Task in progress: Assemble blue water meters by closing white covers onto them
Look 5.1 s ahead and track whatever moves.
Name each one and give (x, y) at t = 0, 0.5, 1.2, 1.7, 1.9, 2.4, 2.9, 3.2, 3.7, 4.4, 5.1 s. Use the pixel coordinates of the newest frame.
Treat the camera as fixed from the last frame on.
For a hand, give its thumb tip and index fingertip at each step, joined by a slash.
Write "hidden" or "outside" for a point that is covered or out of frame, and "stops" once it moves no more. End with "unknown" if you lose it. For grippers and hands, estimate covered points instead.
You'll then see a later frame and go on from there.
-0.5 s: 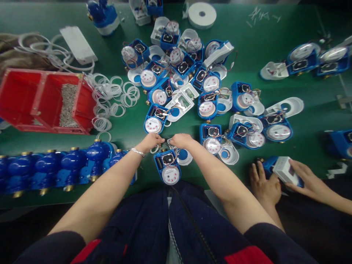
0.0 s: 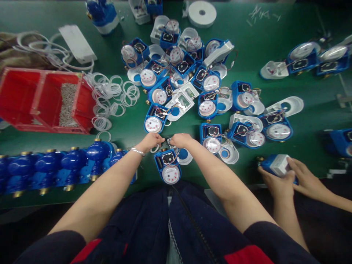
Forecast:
green lighter: hidden hidden (170, 142) (189, 135) (198, 134) (207, 130) hidden hidden hidden hidden hidden
left hand: (166, 140)/(162, 142) (165, 140)/(163, 142) (166, 140)/(163, 142) (165, 140)/(163, 143) (167, 142)/(166, 143) (171, 147)/(168, 148) (172, 145)/(165, 149) (173, 140)/(166, 146) (169, 148)/(165, 151) (166, 144)/(165, 145) (154, 144)/(151, 146)
right hand: (170, 141)/(173, 142) (171, 142)/(173, 142) (171, 147)/(172, 145) (185, 141)/(184, 135) (193, 137)/(194, 135) (199, 133)/(203, 132) unknown

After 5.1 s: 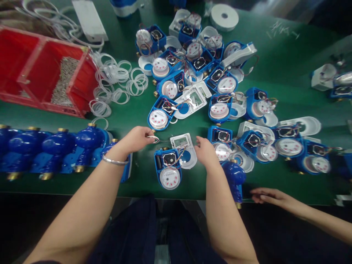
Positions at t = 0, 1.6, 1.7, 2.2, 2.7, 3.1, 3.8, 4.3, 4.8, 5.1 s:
white meter cover with blue lid: (184, 151) (195, 168) (193, 166) (190, 169) (189, 169) (178, 164) (158, 155) (161, 154) (157, 154) (153, 155)
left hand: (156, 140)/(152, 142) (172, 165)/(167, 160) (177, 181)/(167, 174) (177, 172)/(174, 178) (174, 168)/(177, 169) (163, 158)/(166, 159) (173, 167)/(168, 162) (172, 160)/(168, 151) (166, 160)/(169, 156) (173, 163)/(167, 159)
right hand: (195, 147)/(194, 138) (216, 167)/(195, 159) (215, 165)/(197, 158) (214, 166)/(200, 161) (211, 166)/(195, 162) (202, 164)/(193, 157) (179, 162)/(183, 145) (181, 151)/(183, 138) (177, 154)/(180, 141) (174, 157)/(179, 142)

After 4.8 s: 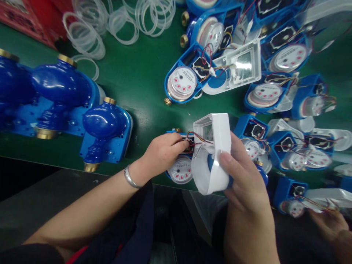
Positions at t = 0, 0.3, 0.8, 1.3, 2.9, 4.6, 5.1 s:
white meter cover with blue lid: (212, 153) (209, 153) (207, 162) (196, 162) (190, 160) hidden hidden
closed blue water meter: (262, 176) (262, 176) (262, 176) (262, 176) (262, 176) hidden (271, 205)
left hand: (185, 149)/(189, 144) (197, 157)/(185, 147) (192, 149)/(191, 142) (187, 140)/(187, 142) (186, 148)/(178, 129) unknown
right hand: (221, 150)/(220, 127) (214, 153)/(217, 129) (208, 166)/(214, 139) (194, 174)/(204, 146) (185, 179)/(188, 154) unknown

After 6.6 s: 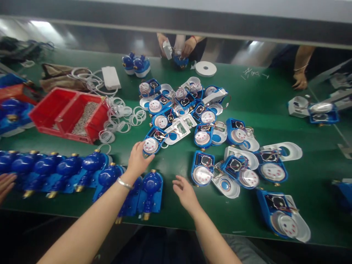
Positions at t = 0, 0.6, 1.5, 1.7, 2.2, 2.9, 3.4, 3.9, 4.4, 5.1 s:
blue water meter: (154, 142) (158, 139) (180, 176) (180, 178) (181, 179) (181, 179) (181, 179) (181, 180) (181, 180) (181, 205)
white meter cover with blue lid: (179, 129) (182, 134) (201, 185) (199, 197) (198, 195) (196, 191) (196, 191) (196, 191) (194, 196) (209, 205)
translucent plastic ring: (103, 150) (103, 150) (103, 150) (103, 150) (130, 165) (171, 188) (180, 188) (178, 188) hidden hidden
left hand: (153, 156)/(147, 144) (158, 147)/(153, 137) (186, 187)/(177, 176) (178, 185)/(174, 174) (122, 130)/(119, 128) (165, 174)/(167, 178) (179, 179)/(180, 180) (179, 178)/(178, 178) (174, 167)/(175, 161) (181, 178)/(185, 172)
right hand: (174, 186)/(175, 176) (182, 140)/(185, 140) (207, 185)/(208, 179) (207, 194)/(208, 188) unknown

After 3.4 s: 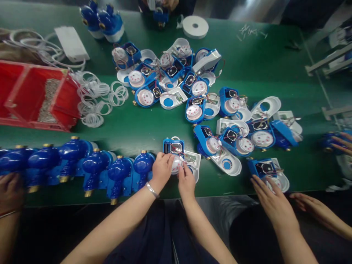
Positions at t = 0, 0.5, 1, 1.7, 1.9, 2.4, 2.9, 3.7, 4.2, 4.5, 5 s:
blue water meter: (174, 155) (174, 156) (174, 157) (176, 179) stops
white meter cover with blue lid: (191, 165) (191, 165) (189, 169) (202, 175) (200, 176) (200, 181) (200, 183) (197, 181) (214, 181) (217, 184) (216, 181)
left hand: (172, 156)/(173, 157) (172, 155)/(171, 156) (166, 145)/(166, 140) (174, 155)/(178, 149) (184, 155)/(187, 154) (180, 147)/(183, 147) (174, 161)/(174, 157) (175, 164)/(175, 157) (187, 164)/(188, 161) (185, 165)/(189, 165) (187, 173)/(187, 166)
right hand: (181, 167)/(180, 162) (190, 167)/(186, 165) (197, 171)/(197, 168) (211, 181)/(216, 173) (210, 181)/(214, 173) (209, 187)/(208, 174) (207, 188)/(205, 175) (206, 177)/(199, 174) (229, 179)/(213, 174) (230, 179)/(214, 175) (229, 177)/(216, 172)

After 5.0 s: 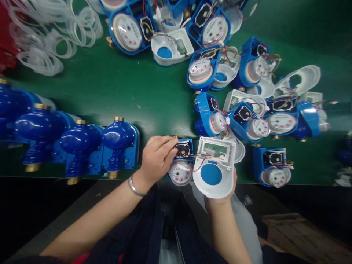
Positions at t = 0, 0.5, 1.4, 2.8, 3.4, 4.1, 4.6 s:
blue water meter: (181, 163) (181, 163) (181, 163) (184, 157) (171, 156) (157, 155) (151, 138)
white meter cover with blue lid: (214, 167) (212, 168) (199, 164) (187, 154) (175, 176) hidden hidden
left hand: (179, 154)/(180, 146) (186, 167)/(184, 162) (178, 146)/(177, 145) (182, 151)/(174, 136) unknown
right hand: (233, 165)/(217, 156) (231, 166)/(219, 158) (200, 170)/(204, 146) (175, 171)/(187, 149) (195, 145)/(193, 132) (162, 155)/(164, 151) (229, 148)/(237, 142)

